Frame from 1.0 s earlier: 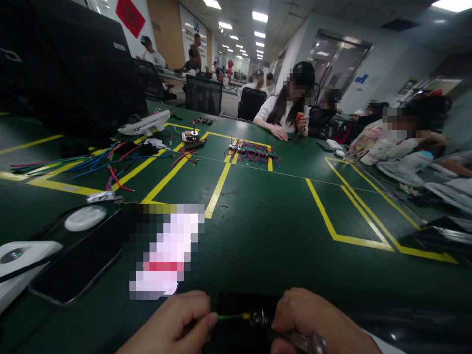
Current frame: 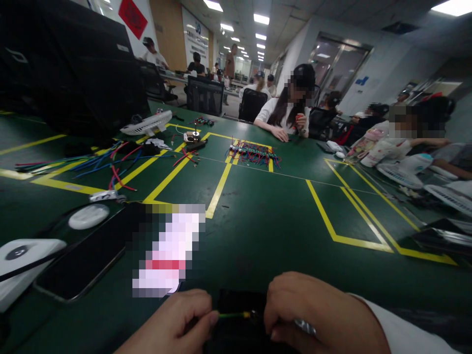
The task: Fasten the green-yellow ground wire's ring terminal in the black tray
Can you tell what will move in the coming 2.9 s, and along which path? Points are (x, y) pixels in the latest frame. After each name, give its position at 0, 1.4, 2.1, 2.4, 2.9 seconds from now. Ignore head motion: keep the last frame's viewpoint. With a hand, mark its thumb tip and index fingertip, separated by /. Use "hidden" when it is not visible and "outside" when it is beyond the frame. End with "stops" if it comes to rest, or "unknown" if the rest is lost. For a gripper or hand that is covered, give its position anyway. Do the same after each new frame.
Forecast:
small metal wrench: (305, 326) (306, 330) (306, 339) (308, 333) (322, 336)
right hand: (235, 320)/(247, 306) (278, 333)/(272, 350) (243, 342)/(246, 339) (268, 341)/outside (265, 338)/(278, 348)

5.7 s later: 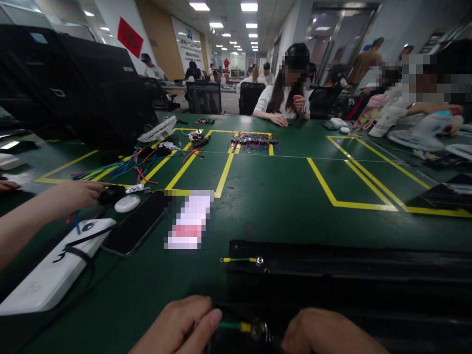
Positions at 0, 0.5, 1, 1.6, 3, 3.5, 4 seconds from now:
small metal wrench: hidden hidden outside (312, 339) hidden hidden hidden
right hand: outside outside (285, 353)/outside (281, 335)/(270, 344) (271, 342)/(291, 342) (262, 328)/(288, 337) (256, 326)/(287, 349)

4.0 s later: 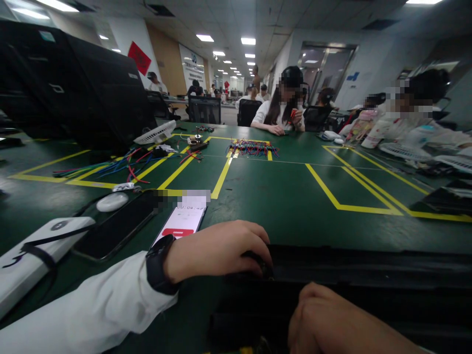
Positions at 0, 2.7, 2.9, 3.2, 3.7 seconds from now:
left hand: (265, 276)/(271, 276) (263, 269)/(261, 272) (266, 272)/(262, 272) stops

